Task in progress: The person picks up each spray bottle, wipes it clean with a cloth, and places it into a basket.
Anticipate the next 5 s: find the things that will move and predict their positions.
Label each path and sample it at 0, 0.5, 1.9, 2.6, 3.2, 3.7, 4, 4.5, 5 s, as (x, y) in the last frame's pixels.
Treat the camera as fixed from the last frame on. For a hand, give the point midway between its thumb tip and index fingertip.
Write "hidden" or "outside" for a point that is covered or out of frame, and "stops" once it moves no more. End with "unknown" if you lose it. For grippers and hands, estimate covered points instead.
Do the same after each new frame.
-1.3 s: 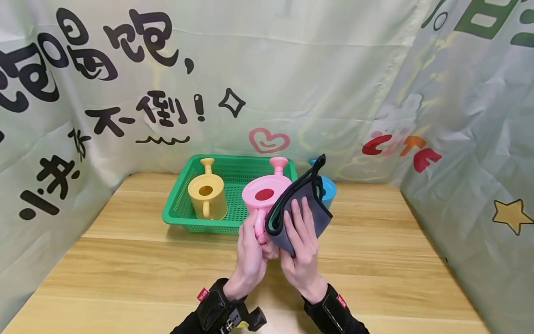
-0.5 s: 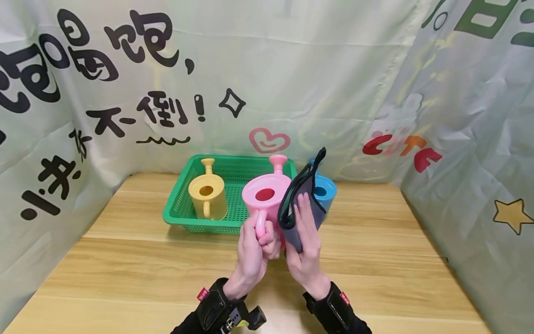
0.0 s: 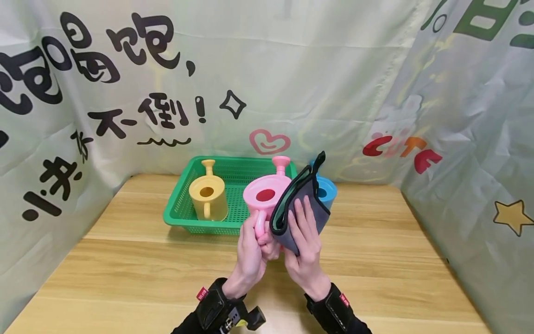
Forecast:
pink watering can: (264, 203) (264, 203) (270, 205) (270, 206) (276, 208) (272, 208) (276, 208) stops
dark gray cloth: (300, 207) (301, 206) (302, 205) (301, 205) (308, 209) (301, 207) (311, 209) (314, 207) (317, 207)
left hand: (264, 229) (264, 228) (264, 227) (265, 228) (266, 229) (267, 229) (267, 230) (266, 235) (276, 249)
right hand: (294, 223) (294, 223) (300, 216) (300, 215) (308, 212) (304, 213) (309, 214) (311, 211) (313, 210)

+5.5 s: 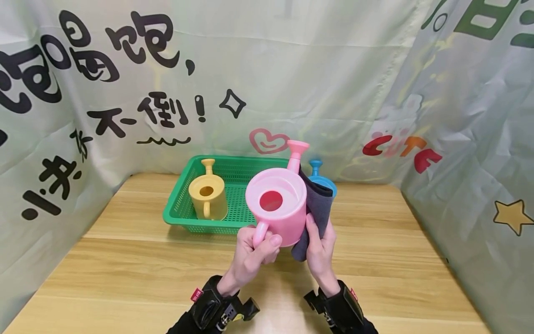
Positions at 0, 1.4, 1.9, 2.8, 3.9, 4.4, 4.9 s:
dark gray cloth: (317, 207) (311, 206) (304, 206) (315, 207) (320, 211) (323, 213) (326, 212)
left hand: (276, 250) (278, 247) (272, 242) (259, 248) (250, 241) (244, 235) (242, 230)
right hand: (313, 209) (307, 218) (299, 223) (315, 211) (317, 208) (321, 209) (325, 208)

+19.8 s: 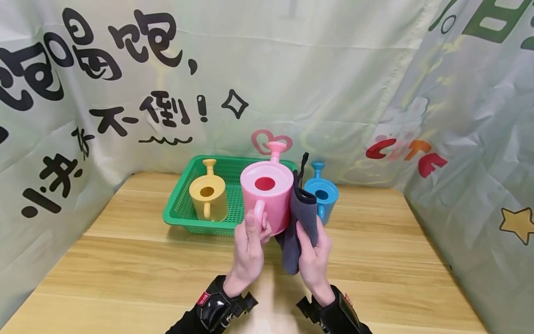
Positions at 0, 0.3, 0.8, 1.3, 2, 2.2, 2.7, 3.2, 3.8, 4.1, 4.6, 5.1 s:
pink watering can: (267, 196) (267, 199) (272, 205) stops
left hand: (264, 223) (270, 227) (270, 232) (266, 232) (267, 232) (267, 232) (267, 232) stops
right hand: (303, 216) (301, 220) (309, 215) (301, 220) (304, 220) (303, 220) (301, 219) (300, 219) (294, 224) (298, 220) (304, 216) (303, 217)

